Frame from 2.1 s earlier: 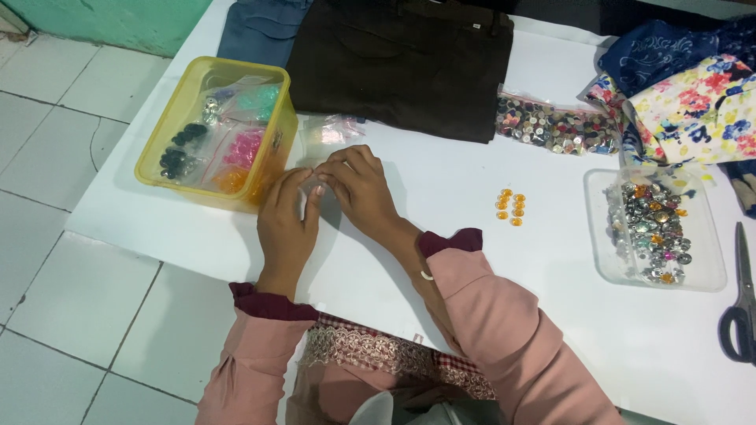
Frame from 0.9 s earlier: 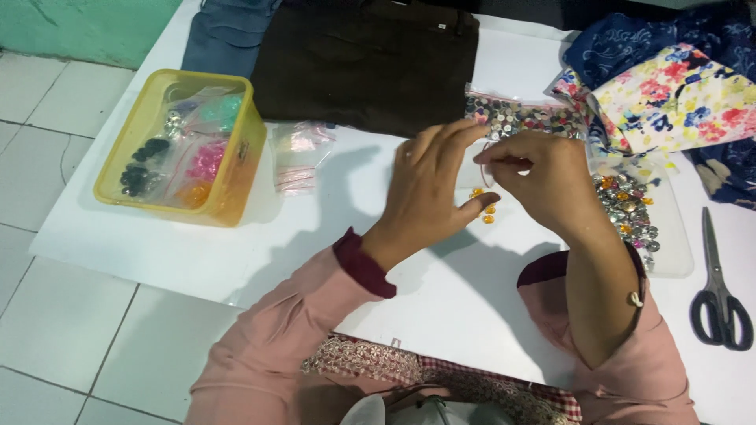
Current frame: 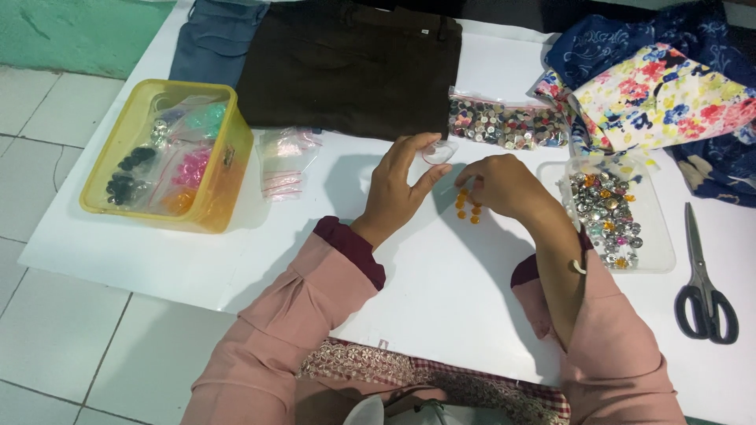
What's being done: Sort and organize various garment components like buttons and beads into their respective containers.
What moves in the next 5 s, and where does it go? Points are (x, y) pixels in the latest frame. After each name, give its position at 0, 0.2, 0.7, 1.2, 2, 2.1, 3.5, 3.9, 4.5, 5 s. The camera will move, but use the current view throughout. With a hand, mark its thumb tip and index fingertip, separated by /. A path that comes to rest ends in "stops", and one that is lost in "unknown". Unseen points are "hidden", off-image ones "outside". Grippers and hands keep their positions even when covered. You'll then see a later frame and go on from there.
first pair of orange buttons: (465, 192) (464, 190) (459, 142) hidden hidden hidden hidden hidden hidden hidden
second pair of orange buttons: (468, 199) (468, 199) (468, 199) (468, 199) (464, 182) (469, 159) hidden hidden hidden hidden
third pair of orange buttons: (475, 215) (475, 215) (475, 215) (475, 215) (475, 215) (475, 215) (476, 202) (463, 143) hidden hidden
left hand: (445, 167)/(435, 138) (449, 170)/(438, 140) (456, 178)/(442, 146) (451, 174)/(438, 145) (454, 176)/(440, 146) (455, 178)/(441, 145) (454, 178)/(442, 147) (457, 179)/(443, 147) (456, 174)/(441, 143) (452, 173)/(438, 143)
right hand: (475, 194)/(462, 181) (469, 196)/(461, 187) (455, 150)/(459, 133) (490, 193)/(469, 178) (474, 186)/(464, 177) (475, 163)/(469, 151) (485, 211)/(474, 205) (461, 152)/(467, 135) (469, 144)/(468, 137) (464, 209)/(455, 189)

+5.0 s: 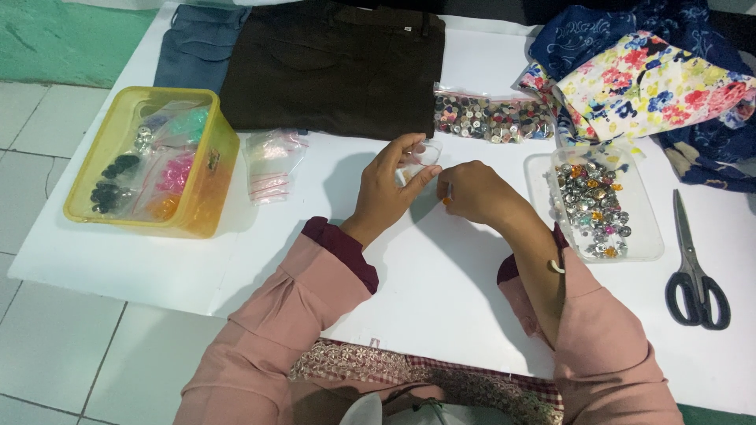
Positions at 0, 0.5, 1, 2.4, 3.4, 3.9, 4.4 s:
small clear zip bag: (419, 159) (419, 160) (420, 162) (317, 190) (58, 217) (94, 214) (128, 205)
fourth pair of orange buttons: (446, 199) (455, 138) hidden hidden hidden hidden hidden
left hand: (437, 169)/(422, 140) (439, 169)/(421, 137) (431, 164)/(425, 136) (324, 189)/(318, 189) (87, 208)/(65, 198) (100, 195)/(107, 208) (314, 170)/(304, 161)
right hand: (452, 205)/(443, 185) (456, 144)/(455, 130) (445, 158)/(432, 142) (331, 214)/(338, 191) (126, 220)/(126, 213) (153, 224)/(143, 208) (412, 214)/(400, 198)

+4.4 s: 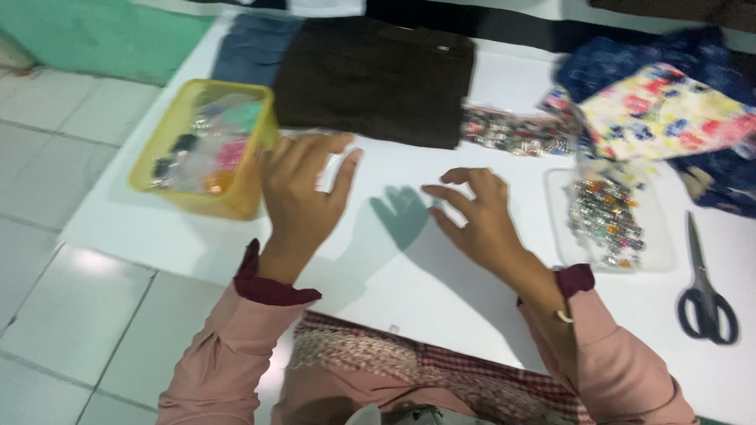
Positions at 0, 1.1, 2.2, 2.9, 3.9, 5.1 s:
left hand: (361, 152)/(353, 143) (597, 186)/(602, 190) (585, 211)/(586, 215) (588, 207)/(595, 212) (495, 194)/(513, 181) (595, 198)/(607, 190)
right hand: (437, 208)/(428, 191) (623, 210)/(625, 200) (627, 228)/(627, 223) (623, 226)/(627, 220) (539, 206)/(538, 203) (643, 204)/(640, 207)

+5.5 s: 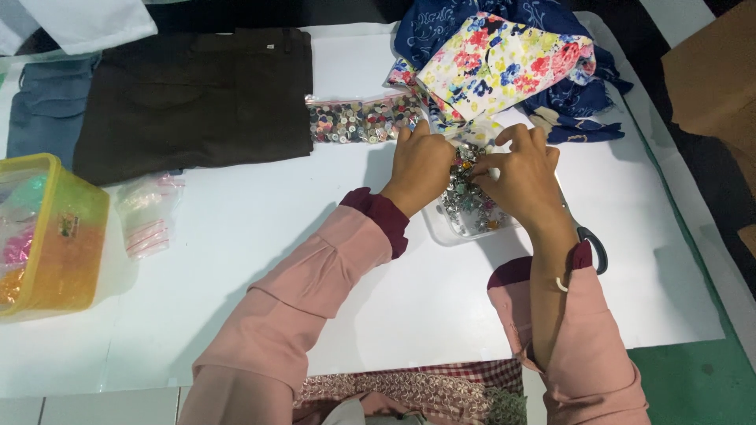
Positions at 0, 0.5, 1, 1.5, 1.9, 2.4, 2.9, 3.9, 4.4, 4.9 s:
round orange button: hidden hidden hidden (426, 157) (340, 195) (346, 204) hidden hidden hidden (346, 208)
round orange button: hidden hidden hidden hidden hidden hidden hidden hidden (423, 153) (342, 196)
left hand: (440, 166)/(445, 165) (447, 164)/(446, 166) (452, 161)/(450, 162) (423, 164)/(424, 155) (337, 202)/(338, 194) (342, 208)/(346, 202) (380, 186)/(385, 178) (448, 154)/(450, 163) (421, 160)/(423, 152) (339, 203)/(342, 194)
right hand: (484, 181)/(480, 174) (487, 181)/(481, 179) (479, 183)/(476, 179) (473, 187)/(476, 182) (463, 170)/(465, 165) (378, 211)/(376, 208) (446, 166)/(444, 156) (479, 166)/(477, 161) (474, 165)/(477, 160) (368, 210)/(367, 208)

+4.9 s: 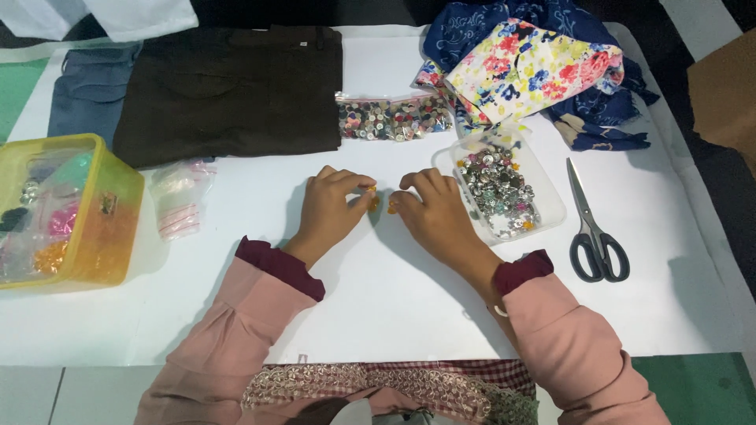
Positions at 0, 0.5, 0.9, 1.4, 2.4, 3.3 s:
left hand: (368, 196)/(372, 186) (378, 196)/(384, 190) (425, 179)/(430, 171) (469, 151)/(470, 159) (461, 155)/(475, 143) (468, 152)/(476, 161)
right hand: (398, 203)/(397, 201) (394, 199)/(396, 195) (515, 153)/(513, 150) (528, 172)/(521, 163) (517, 164)/(523, 159) (517, 165)/(523, 162)

